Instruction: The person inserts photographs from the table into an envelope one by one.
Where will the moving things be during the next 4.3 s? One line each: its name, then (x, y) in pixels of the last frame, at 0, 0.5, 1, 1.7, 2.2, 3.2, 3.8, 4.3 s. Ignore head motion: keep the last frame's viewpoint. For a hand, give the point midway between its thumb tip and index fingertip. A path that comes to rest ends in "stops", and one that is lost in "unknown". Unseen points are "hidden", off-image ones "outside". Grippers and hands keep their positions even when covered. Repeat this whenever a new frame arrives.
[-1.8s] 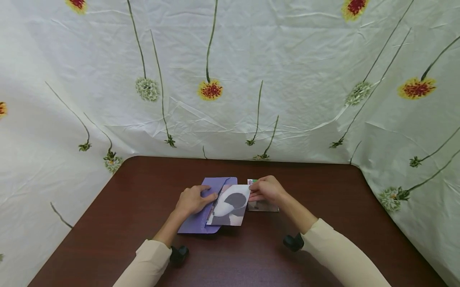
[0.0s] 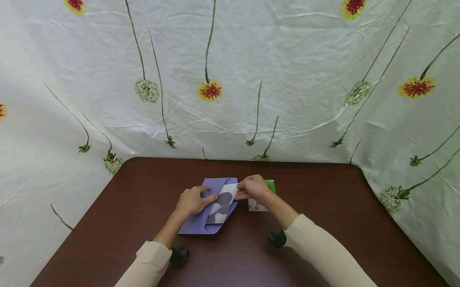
right hand: (227, 186) (224, 187) (222, 187) (219, 188) (218, 190) (215, 192) stops

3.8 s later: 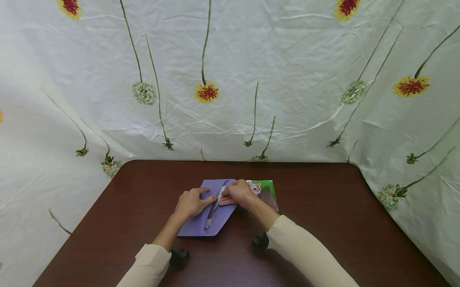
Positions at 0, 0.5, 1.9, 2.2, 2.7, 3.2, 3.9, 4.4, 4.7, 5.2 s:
right hand: (213, 193) (212, 193) (212, 194) (215, 194) (224, 188) (239, 184) (256, 179) (263, 179) stops

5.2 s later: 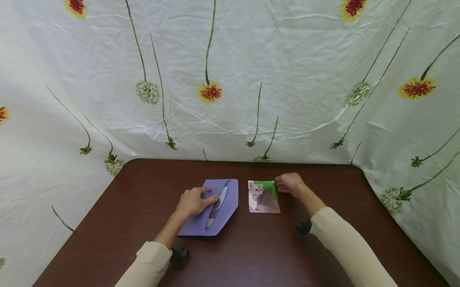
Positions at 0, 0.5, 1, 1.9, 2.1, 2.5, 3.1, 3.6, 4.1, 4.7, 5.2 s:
kitten photograph with green background: (264, 197) (264, 196) (261, 198) (258, 199) (259, 199) (259, 200) (258, 197) (258, 192) (261, 188) (260, 186) (256, 187)

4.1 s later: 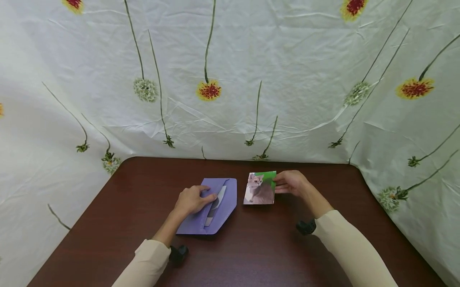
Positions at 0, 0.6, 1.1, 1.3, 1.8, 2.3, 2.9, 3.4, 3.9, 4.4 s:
kitten photograph with green background: (260, 188) (259, 186) (255, 187) (252, 188) (241, 195) (234, 201) (225, 202) (222, 203) (219, 204) (216, 202)
right hand: (264, 179) (264, 177) (260, 179) (257, 180) (247, 186) (239, 191) (228, 190) (225, 191) (221, 193) (216, 194)

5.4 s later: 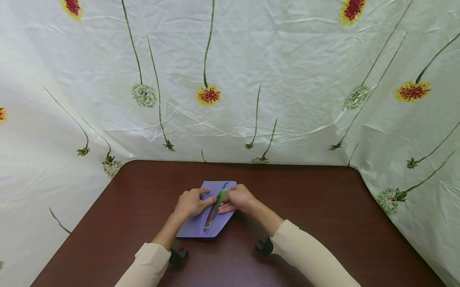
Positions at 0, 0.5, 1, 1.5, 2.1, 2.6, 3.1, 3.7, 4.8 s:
right hand: (213, 200) (212, 200) (212, 201) (211, 200) (211, 200) (213, 197) (222, 196) (230, 197) (250, 196)

